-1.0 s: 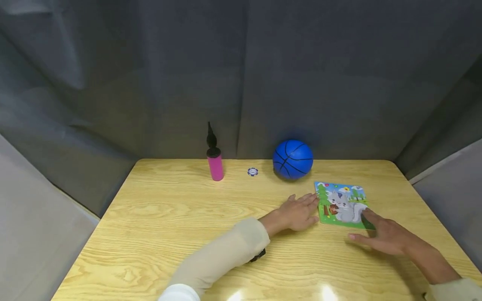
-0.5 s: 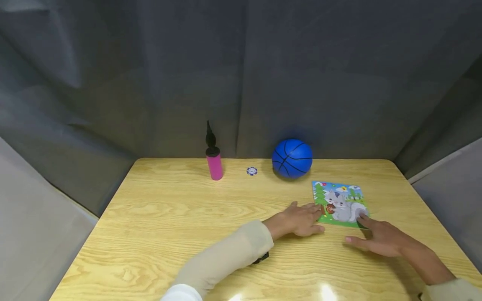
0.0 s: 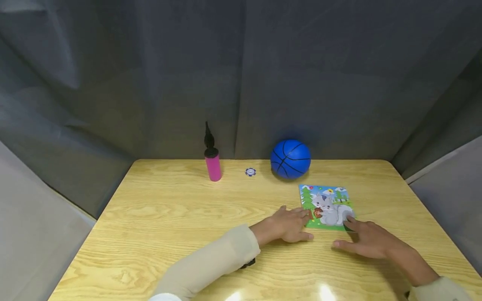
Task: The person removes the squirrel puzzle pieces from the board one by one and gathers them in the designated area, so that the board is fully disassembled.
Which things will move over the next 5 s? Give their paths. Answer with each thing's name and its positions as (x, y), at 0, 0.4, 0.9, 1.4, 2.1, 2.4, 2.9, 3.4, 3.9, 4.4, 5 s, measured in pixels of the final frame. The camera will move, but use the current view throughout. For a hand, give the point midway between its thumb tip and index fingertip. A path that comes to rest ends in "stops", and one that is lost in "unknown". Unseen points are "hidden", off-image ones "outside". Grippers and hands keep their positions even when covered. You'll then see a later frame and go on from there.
squirrel puzzle board: (327, 207) (311, 210) (283, 212) (260, 215) (253, 218) stops
puzzle piece with sun and small trees: (340, 196) (323, 198) (296, 199) (275, 202) (267, 203) (267, 204) (267, 204) (266, 204) (267, 203) (268, 203) (274, 199)
puzzle piece with sky and squirrel ear: (324, 194) (308, 196) (281, 198) (260, 200) (253, 202) stops
puzzle piece with green treetop: (309, 195) (292, 197) (267, 199) (245, 202) (237, 204) stops
puzzle piece with squirrel tail: (344, 211) (327, 213) (299, 214) (276, 217) (268, 218) stops
puzzle piece with gray squirrel cheek: (327, 208) (311, 211) (283, 213) (260, 216) (253, 218) stops
puzzle piece with tree and acorn: (312, 207) (295, 210) (268, 213) (245, 215) hidden hidden hidden hidden hidden hidden hidden
left hand: (317, 224) (301, 228) (273, 232) (250, 235) (248, 230) (262, 224) (268, 222) (267, 223) unknown
right hand: (344, 229) (328, 234) (302, 239) (282, 243) (278, 231) (283, 213) (275, 202) (275, 203) (276, 203) (275, 197) (286, 190)

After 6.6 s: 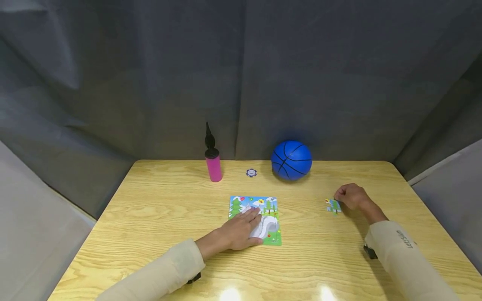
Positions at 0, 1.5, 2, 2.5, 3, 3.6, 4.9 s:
puzzle piece with sky and squirrel ear: (254, 203) (254, 203) (253, 204) (254, 203) (258, 202) (289, 198) (314, 204)
right hand: (340, 196) (267, 201) (265, 199) (265, 197) (272, 195) (300, 191) (323, 195)

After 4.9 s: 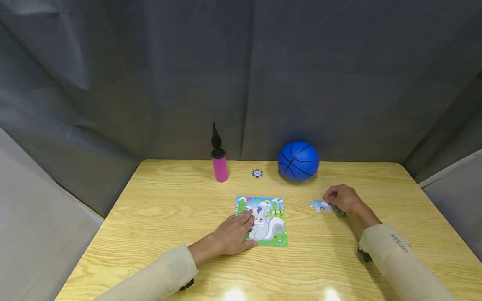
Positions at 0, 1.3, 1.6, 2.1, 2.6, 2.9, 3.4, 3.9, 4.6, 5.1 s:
puzzle piece with green treetop: (244, 206) (244, 206) (244, 206) (243, 206) (243, 205) (243, 205) (263, 197) (285, 198) (302, 204) (302, 205)
right hand: (330, 197) (268, 199) (260, 205) (257, 206) (255, 199) (255, 197) (274, 190) (296, 191) (311, 197) (309, 195)

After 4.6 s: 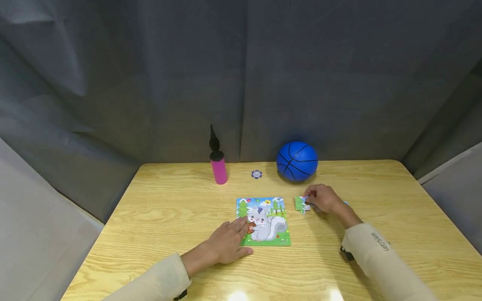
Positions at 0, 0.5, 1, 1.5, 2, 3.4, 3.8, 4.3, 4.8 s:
puzzle piece with squirrel tail: (277, 222) (277, 222) (277, 222) (277, 222) (277, 222) (276, 218) (294, 214) (327, 217) (344, 223)
right hand: (311, 197) (309, 195) (296, 200) (282, 209) (280, 210) (282, 207) (299, 203) (329, 205) (345, 212)

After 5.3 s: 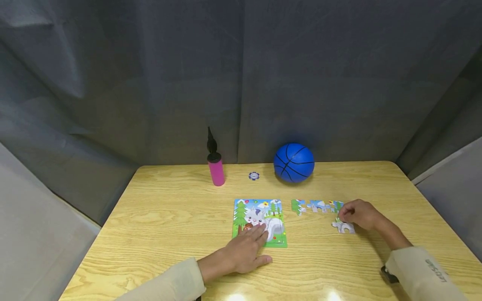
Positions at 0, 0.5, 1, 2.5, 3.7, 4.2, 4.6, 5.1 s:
puzzle piece with gray squirrel cheek: (258, 221) (258, 221) (258, 221) (259, 222) (277, 215) (304, 218) (318, 223) (323, 227)
right hand: (345, 216) (334, 205) (302, 206) (266, 210) (285, 201) (310, 203) (323, 208) (325, 212)

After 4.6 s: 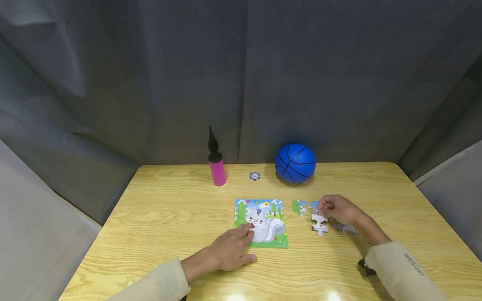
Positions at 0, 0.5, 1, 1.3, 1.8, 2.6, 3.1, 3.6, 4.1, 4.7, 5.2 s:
puzzle piece with tree and acorn: (243, 220) (243, 220) (243, 220) (243, 220) (243, 220) (243, 220) (244, 220) (245, 220) (248, 217) (280, 217) (302, 222)
right hand: (324, 209) (326, 213) (324, 206) (311, 205) (279, 209) (257, 215) (256, 215) (257, 211) (266, 207) (295, 207) (312, 212)

